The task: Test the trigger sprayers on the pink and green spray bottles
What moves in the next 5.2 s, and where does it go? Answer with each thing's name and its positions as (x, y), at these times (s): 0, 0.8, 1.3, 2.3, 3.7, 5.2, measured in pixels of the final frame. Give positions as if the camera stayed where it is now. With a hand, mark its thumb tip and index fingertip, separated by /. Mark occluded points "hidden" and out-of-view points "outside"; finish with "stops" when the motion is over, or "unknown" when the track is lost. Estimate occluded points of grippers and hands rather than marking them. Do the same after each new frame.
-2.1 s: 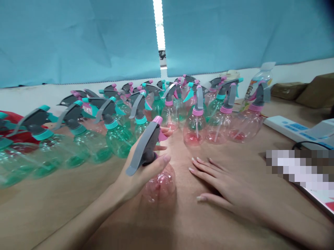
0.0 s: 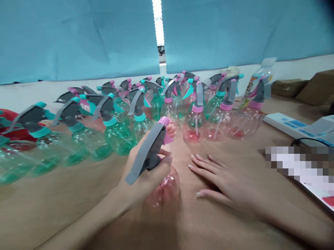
left hand: (170, 157)/(171, 139) (169, 157)/(179, 133) (169, 155)/(178, 134) (166, 160)/(170, 149) (169, 153)/(170, 151) unknown

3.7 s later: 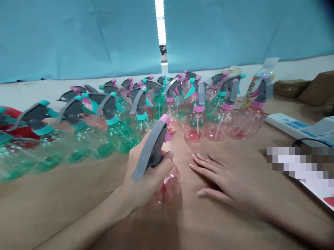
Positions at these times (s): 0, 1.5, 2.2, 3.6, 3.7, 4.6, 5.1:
pink spray bottle: hidden hidden hidden (166, 136) (166, 134) (175, 126) (175, 126)
right hand: (199, 193)/(190, 164) (198, 193)/(190, 164) (194, 205)/(190, 158) (168, 140)/(176, 116) (168, 138)/(175, 115) (201, 127)/(202, 123) (190, 121)/(201, 106)

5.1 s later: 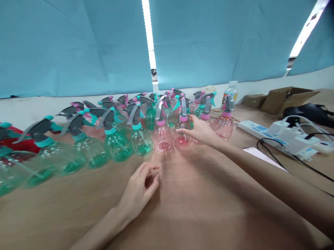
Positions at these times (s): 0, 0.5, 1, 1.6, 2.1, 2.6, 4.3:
pink spray bottle: (183, 131) (185, 133) (196, 155) (172, 190) (161, 175) (165, 160) (164, 157)
left hand: (156, 175)/(160, 171) (160, 169)/(162, 167) (186, 155)/(178, 139) (172, 159)/(171, 144) (163, 156)/(167, 146) (164, 154)/(167, 144) (164, 153)/(168, 140)
right hand: (178, 130)/(187, 117) (180, 134)/(188, 128) (185, 158)/(192, 148) (162, 219)/(164, 164) (181, 198)/(175, 171) (185, 195)/(179, 170) (189, 184)/(182, 168)

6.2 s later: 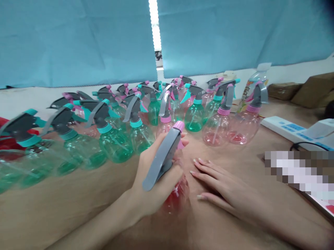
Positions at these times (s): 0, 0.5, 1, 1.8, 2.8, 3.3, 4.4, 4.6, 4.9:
pink spray bottle: (173, 190) (172, 191) (172, 192) (171, 195) stops
left hand: (178, 163)/(185, 132) (177, 169)/(183, 157) (175, 169)/(185, 151) (176, 167)/(185, 145) (175, 166)/(185, 150) (175, 168)/(184, 153) (176, 169)/(187, 153) (177, 166)/(188, 147) (178, 167)/(188, 146)

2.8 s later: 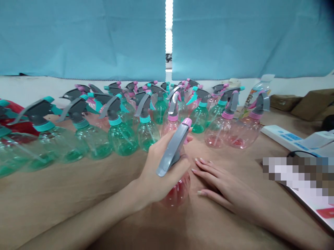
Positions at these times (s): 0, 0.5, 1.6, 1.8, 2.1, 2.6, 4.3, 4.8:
left hand: (182, 158)/(193, 144) (182, 160)/(191, 147) (182, 162)/(193, 147) (183, 159)/(194, 142) (184, 160)/(195, 141) (184, 158)/(192, 142) (184, 165)/(190, 162) (185, 166)/(188, 155)

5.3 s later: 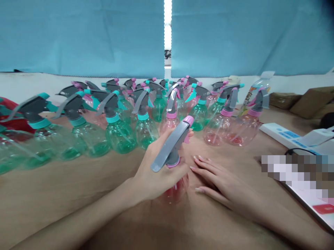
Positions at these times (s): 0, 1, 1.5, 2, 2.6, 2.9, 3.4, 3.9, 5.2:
pink spray bottle: (174, 181) (174, 181) (175, 182) (175, 181) (178, 182) (186, 180) (202, 160) (200, 134) (194, 126)
right hand: (198, 189)/(190, 168) (198, 189)/(191, 168) (198, 189)/(191, 168) (197, 189)/(191, 167) (197, 194)/(189, 166) (194, 203)/(188, 157) (200, 167)/(199, 149) (200, 137)/(205, 126) (218, 123)/(226, 113)

